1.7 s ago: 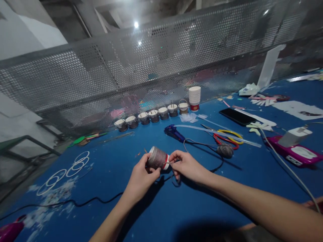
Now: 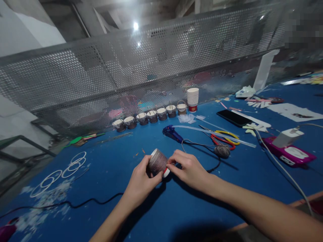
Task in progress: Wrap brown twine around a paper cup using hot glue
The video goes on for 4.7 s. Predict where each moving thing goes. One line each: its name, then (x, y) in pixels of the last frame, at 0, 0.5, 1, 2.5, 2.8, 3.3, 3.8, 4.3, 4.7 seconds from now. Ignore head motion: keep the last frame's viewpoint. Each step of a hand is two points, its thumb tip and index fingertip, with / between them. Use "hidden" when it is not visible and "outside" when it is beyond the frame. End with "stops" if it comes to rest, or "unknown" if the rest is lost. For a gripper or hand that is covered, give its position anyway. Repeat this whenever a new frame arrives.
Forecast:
twine-wrapped paper cup: (159, 162) (159, 162) (159, 163) (158, 158) (158, 157) (159, 158) (163, 163) (153, 166) (141, 174)
strand of brown twine: (168, 166) (169, 164) (169, 163) (169, 167) (169, 166) (167, 165) (172, 159) (186, 159) (182, 162)
left hand: (162, 171)/(159, 166) (160, 171)/(157, 169) (159, 172)/(157, 168) (154, 165)/(156, 154) (153, 165)/(156, 153) (159, 169)/(158, 154) (160, 175)/(164, 159) (146, 182)/(150, 159) (144, 188)/(145, 164)
right hand: (169, 164)/(168, 168) (169, 163)/(169, 167) (167, 164)/(170, 160) (164, 167)/(167, 164) (165, 163)/(170, 163) (169, 162)/(166, 162) (172, 158)/(173, 161) (191, 135)/(192, 145) (145, 184)/(150, 185)

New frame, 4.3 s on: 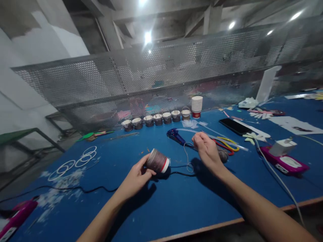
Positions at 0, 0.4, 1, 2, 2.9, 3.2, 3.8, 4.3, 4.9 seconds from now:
twine-wrapped paper cup: (158, 161) (147, 166) (135, 187) (137, 180) (151, 165) (152, 169) (151, 168) (149, 161) (148, 158)
strand of brown twine: (187, 156) (183, 158) (177, 163) (178, 160) (160, 168) (162, 171) (160, 170) (159, 169) (158, 176)
left hand: (151, 173)/(155, 155) (150, 177)/(151, 158) (129, 202)/(137, 181) (128, 179)/(131, 180) (146, 160)/(149, 162) (146, 162)/(150, 166) (148, 169)/(150, 165) (151, 170)/(145, 167) (150, 167)/(144, 165)
right hand: (193, 136)/(193, 144) (151, 173)/(155, 176) (149, 126)/(149, 128) (148, 180)/(149, 177) (161, 168)/(160, 172) (162, 171)/(161, 168) (161, 168)/(160, 173) (160, 168)/(159, 171) (162, 179)/(160, 181)

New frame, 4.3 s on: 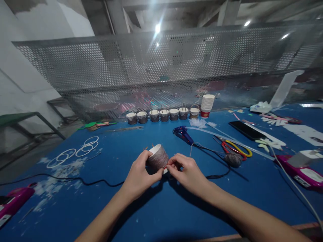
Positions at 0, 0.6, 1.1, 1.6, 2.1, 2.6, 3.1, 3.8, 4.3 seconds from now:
twine-wrapped paper cup: (158, 158) (157, 154) (160, 157) (163, 160) (164, 161) (165, 164) (168, 163) (167, 159) (166, 158)
strand of brown twine: (168, 167) (169, 175) (171, 171) (174, 170) (175, 169) (176, 170) (176, 169) (179, 169) (180, 169)
left hand: (160, 168)/(153, 164) (159, 164)/(153, 162) (161, 164)/(153, 163) (165, 168)/(157, 169) (164, 170)/(159, 169) (162, 166)/(156, 171) (163, 168)/(167, 156) (167, 170)/(163, 156) (166, 167)/(160, 155)
right hand: (170, 166)/(168, 170) (172, 179)/(170, 181) (171, 171)/(171, 169) (173, 167)/(173, 172) (173, 168)/(176, 172) (172, 171)/(176, 167) (172, 171)/(175, 165) (177, 170)/(176, 170) (180, 170)/(176, 168)

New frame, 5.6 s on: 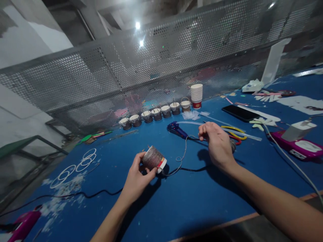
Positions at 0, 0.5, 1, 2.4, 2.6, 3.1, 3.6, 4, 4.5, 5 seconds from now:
twine-wrapped paper cup: (154, 160) (146, 155) (141, 154) (139, 153) (138, 153) (144, 154) (145, 155) stops
blue hot glue gun: (177, 129) (177, 129) (177, 129) (177, 129) (177, 129) (176, 129) (173, 122) (175, 161) (173, 167) (174, 166)
strand of brown twine: (181, 160) (168, 171) (165, 160) (165, 168) (171, 162) (171, 162) (171, 162) (171, 162) hidden hidden
left hand: (156, 167)/(151, 156) (148, 161)/(141, 152) (143, 159)/(135, 151) (142, 158)/(134, 151) (142, 157)/(134, 150) (147, 162)/(139, 152) (147, 163)/(140, 152) stops
right hand: (204, 123)/(203, 135) (170, 177)/(163, 170) (173, 161)/(172, 168) (177, 170)/(175, 172) (191, 164)/(193, 170) (178, 135)/(179, 130) (173, 129)/(173, 127) (173, 168)/(175, 168) (170, 171)/(173, 173) (170, 169)/(174, 172)

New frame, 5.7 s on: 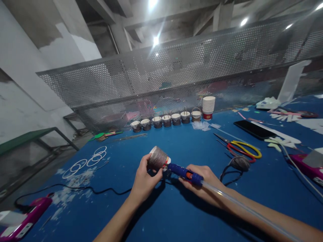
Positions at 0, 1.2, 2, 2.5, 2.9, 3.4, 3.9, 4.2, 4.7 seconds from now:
blue hot glue gun: (186, 173) (190, 169) (194, 165) (193, 166) (193, 166) (193, 168) (194, 167) (196, 162) (191, 171)
right hand: (182, 176)/(186, 181) (186, 175)/(193, 181) (188, 172)/(196, 179) (188, 172)/(195, 179) (188, 172)/(197, 179) (188, 174)/(197, 181) (190, 173)/(198, 181) (191, 168)/(199, 179) (185, 177)/(195, 183)

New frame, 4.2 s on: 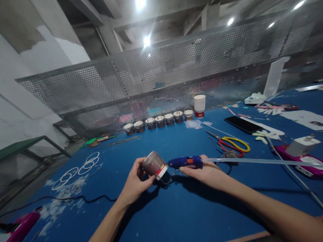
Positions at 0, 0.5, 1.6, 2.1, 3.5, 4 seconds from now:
twine-wrapped paper cup: (155, 165) (155, 164) (141, 158) (143, 160) (154, 165) (158, 170)
blue hot glue gun: (186, 162) (182, 172) (177, 141) (179, 143) stops
strand of brown twine: hidden hidden (178, 171) (178, 171) (165, 176) (166, 169)
left hand: (155, 174)/(150, 163) (156, 173)/(151, 163) (145, 165)/(138, 154) (147, 165)/(140, 155) (156, 172)/(150, 160) (161, 176)/(157, 165)
right hand: (182, 169)/(190, 178) (177, 178)/(186, 183) (173, 143)/(175, 145) (185, 149)/(189, 149) (162, 178)/(165, 178) (166, 170)/(166, 174)

